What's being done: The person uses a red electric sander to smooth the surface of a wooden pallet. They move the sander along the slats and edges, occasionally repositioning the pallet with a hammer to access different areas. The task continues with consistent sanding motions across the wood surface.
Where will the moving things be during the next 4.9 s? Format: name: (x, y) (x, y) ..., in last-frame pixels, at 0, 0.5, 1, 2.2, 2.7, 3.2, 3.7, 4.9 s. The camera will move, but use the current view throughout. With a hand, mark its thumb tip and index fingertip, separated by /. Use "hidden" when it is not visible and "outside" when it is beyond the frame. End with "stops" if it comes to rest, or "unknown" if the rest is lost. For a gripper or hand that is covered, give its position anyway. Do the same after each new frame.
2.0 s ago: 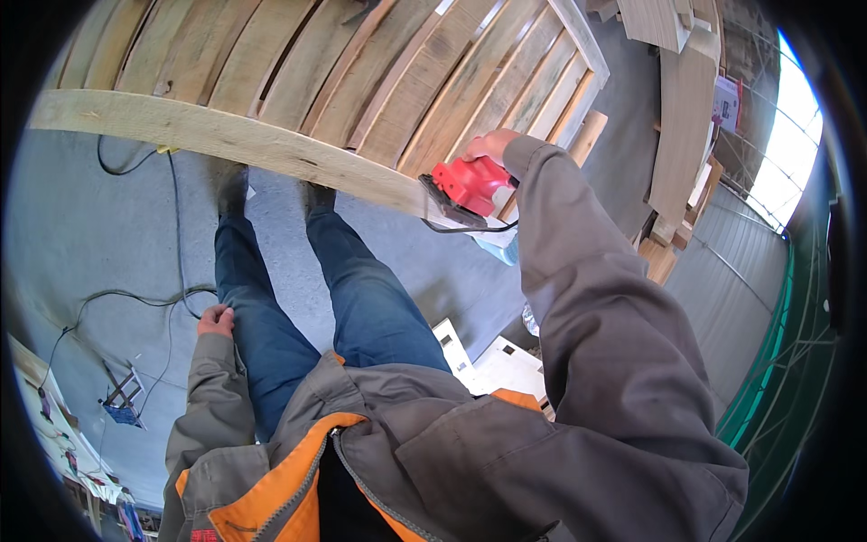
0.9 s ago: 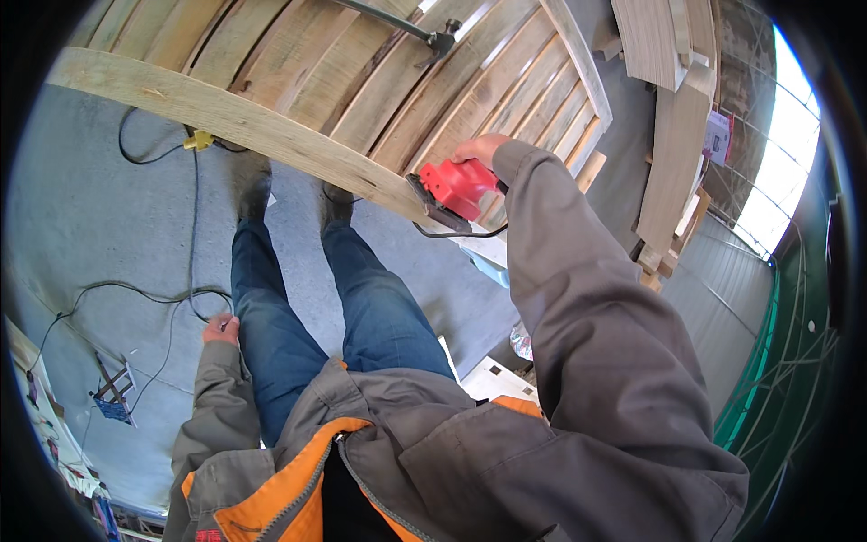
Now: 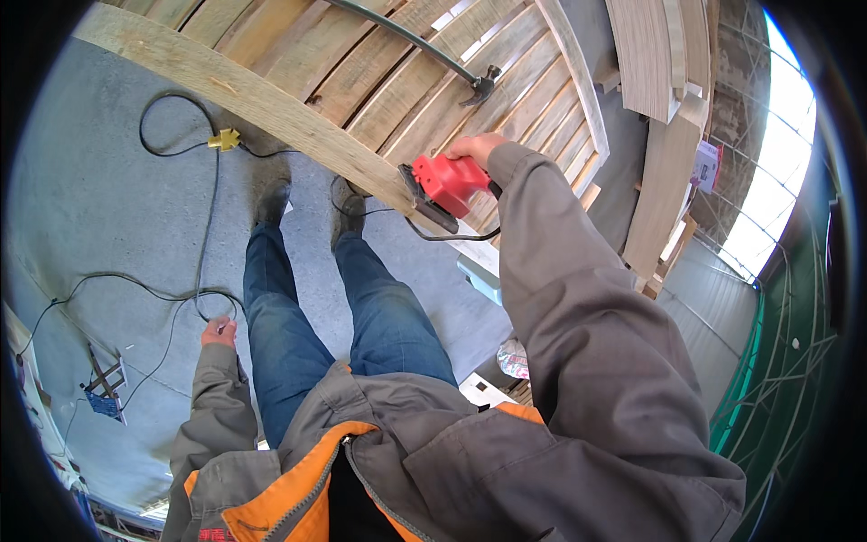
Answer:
red electric sander: (444, 187) (428, 169) (410, 154) (344, 109) (456, 208) (475, 266) (485, 276) (480, 264)
left hand: (231, 321)/(227, 318) (228, 318)/(224, 314) (225, 318)/(220, 315) (214, 310)/(209, 307) (232, 265)/(218, 254) (278, 123)/(272, 123) (275, 117)/(262, 117) (268, 119)/(252, 120)
right hand: (450, 152)/(453, 159) (431, 132)/(440, 141) (413, 113)/(421, 123) (345, 61)/(365, 72) (470, 193)/(482, 178) (493, 269)/(504, 246) (505, 284)/(513, 262) (489, 282)/(513, 257)

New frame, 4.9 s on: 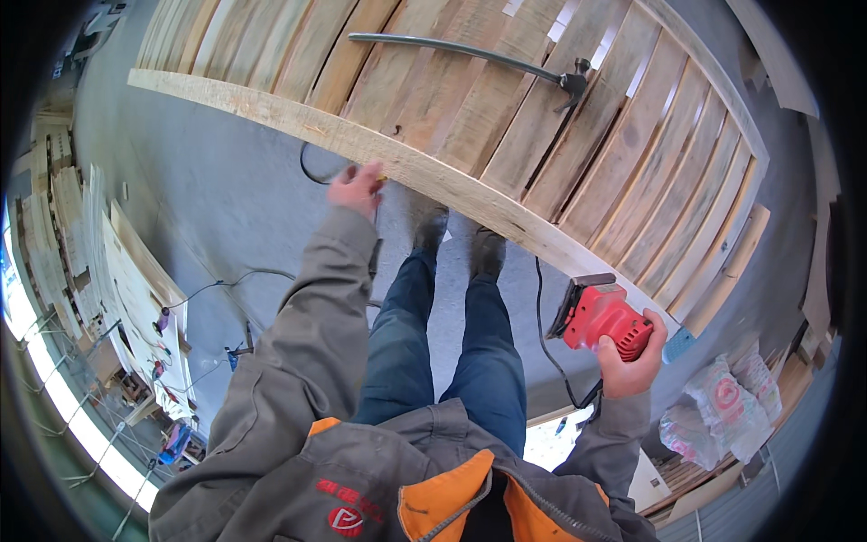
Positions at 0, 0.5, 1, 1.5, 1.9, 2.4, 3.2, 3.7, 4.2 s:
red electric sander: (600, 318) (606, 327) (615, 320) (589, 315) (588, 317) (591, 315) (594, 319) (599, 311) (560, 274)
long-handled claw hammer: (477, 53) (479, 56) (453, 85) (352, 243) (382, 232) (390, 232) (388, 237) (392, 243) (343, 314)
left hand: (373, 161)/(365, 162) (420, 60)/(429, 34) (385, 140)/(369, 144) (352, 299)/(373, 315) (378, 293)/(394, 313) (379, 290)/(393, 310) (381, 286)/(390, 309) (392, 304)/(390, 321) (355, 355)/(364, 374)
right hand: (606, 342)/(644, 312) (611, 352)/(649, 325) (625, 347)/(661, 318) (606, 339)/(642, 297) (600, 342)/(638, 301) (601, 339)/(639, 300) (607, 341)/(643, 303) (609, 337)/(644, 298) (566, 301)/(600, 257)

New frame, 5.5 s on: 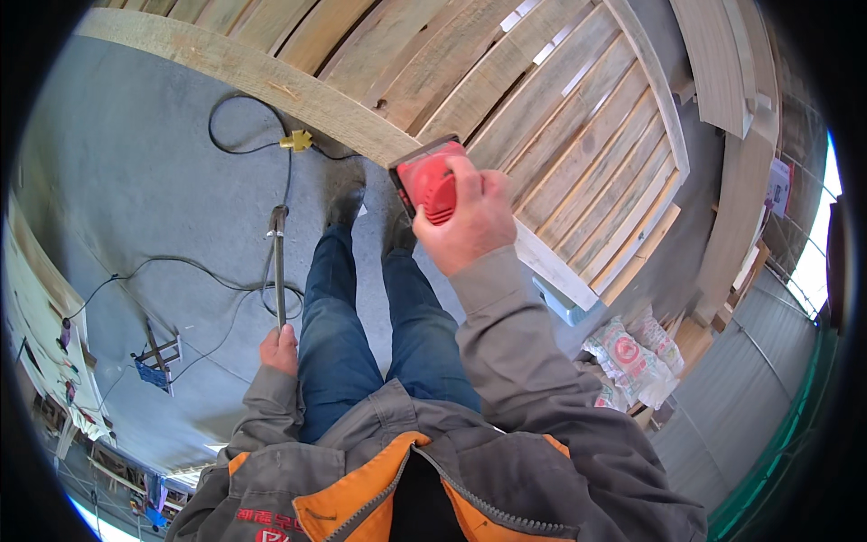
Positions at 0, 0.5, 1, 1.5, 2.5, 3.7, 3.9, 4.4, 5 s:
red electric sander: (432, 182) (480, 207) (510, 245) (535, 260) (550, 275) (442, 188) (491, 214) (551, 273) (447, 167)
long-handled claw hammer: (280, 271) (276, 262) (352, 246) (342, 225) (354, 239) (210, 89) (295, 8) (483, 28) (456, 18)
left hand: (282, 324)/(290, 344) (272, 321)/(279, 341) (326, 311)/(327, 333) (337, 294)/(338, 317) (334, 300)/(336, 319) (159, 180)/(161, 213) (214, 89)/(196, 101) (408, 27)/(387, 17) outside
right hand: (431, 209)/(455, 162) (475, 225)/(509, 190) (505, 266)/(545, 233) (530, 279)/(569, 253) (547, 291)/(584, 268) (414, 207)/(469, 181) (467, 228)/(514, 211) (546, 274)/(579, 278) (401, 177)/(457, 156)

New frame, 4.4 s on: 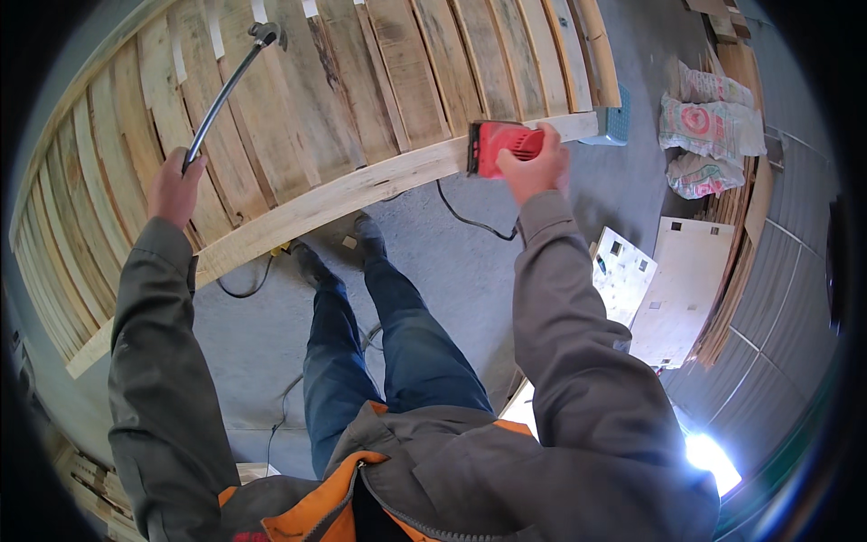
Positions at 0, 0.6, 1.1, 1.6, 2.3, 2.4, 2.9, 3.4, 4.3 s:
red electric sander: (501, 148) (301, 203) (448, 156) (365, 183) (266, 226) (305, 207) (484, 145) (379, 167) (419, 158)
long-handled claw hammer: (224, 95) (206, 117) stops
left hand: (199, 160)/(187, 169) (157, 186)/(144, 168) (230, 439)/(221, 435) (243, 442)/(239, 436) (211, 416)/(209, 409) (217, 412)/(214, 404) (224, 401)/(221, 394) (201, 390)/(199, 383) (220, 385)/(217, 378)
right hand: (498, 153)/(532, 124) (286, 243)/(294, 191) (447, 163)/(473, 131) (361, 184)/(395, 148) (262, 254)/(272, 212) (294, 235)/(312, 191) (486, 144)/(524, 125) (369, 181)/(407, 149) (415, 168)/(450, 136)

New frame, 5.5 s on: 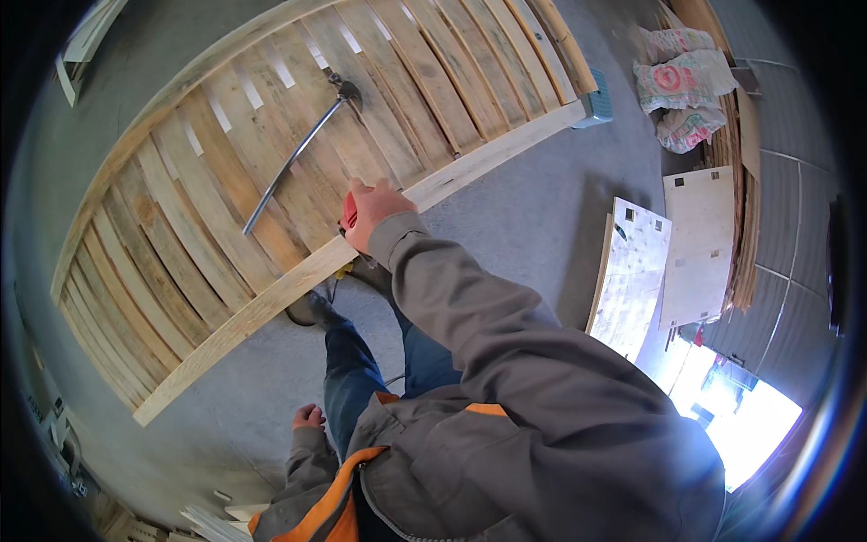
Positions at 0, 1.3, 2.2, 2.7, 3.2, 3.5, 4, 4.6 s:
red electric sander: (352, 215) (500, 144) (514, 139) (564, 114) (530, 132) (564, 112) (534, 137) (364, 214)
left hand: (316, 408)/(313, 404) (336, 382)/(332, 379) (323, 387)/(319, 385) (341, 372)/(336, 371) (337, 366)/(332, 366) (337, 373)/(331, 372) (339, 376)/(336, 374) (306, 405)/(304, 402)
right hand: (358, 223)/(362, 193) (497, 136)/(510, 116) (513, 133)/(525, 107) (570, 105)/(573, 81) (538, 129)/(537, 99) (567, 103)/(567, 82) (532, 124)/(535, 95) (369, 223)/(376, 196)

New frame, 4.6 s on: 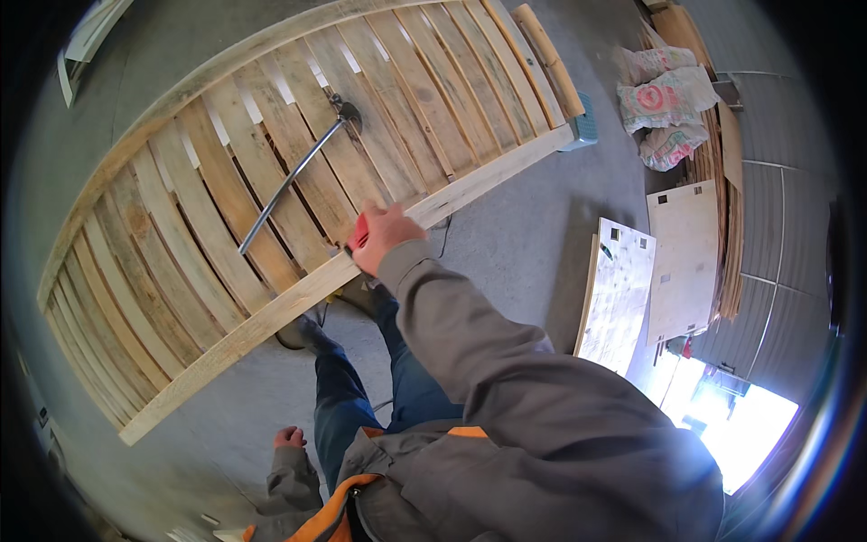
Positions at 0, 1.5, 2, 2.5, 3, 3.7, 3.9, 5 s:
red electric sander: (360, 236) (525, 153) (418, 218) (377, 247) (495, 164) (524, 157) (484, 176) (511, 157)
left hand: (297, 428)/(295, 426) (307, 392)/(300, 389) (265, 397)/(259, 393) (238, 417)/(233, 414) (288, 386)/(280, 384) (286, 380)/(278, 376) (274, 383)/(267, 378) (302, 369)/(292, 366)
right hand: (365, 244)/(372, 218) (529, 150)/(547, 134) (413, 239)/(429, 204) (353, 268)/(360, 237) (490, 174)/(509, 149) (526, 152)/(545, 144) (482, 187)/(501, 163) (508, 166)/(521, 143)

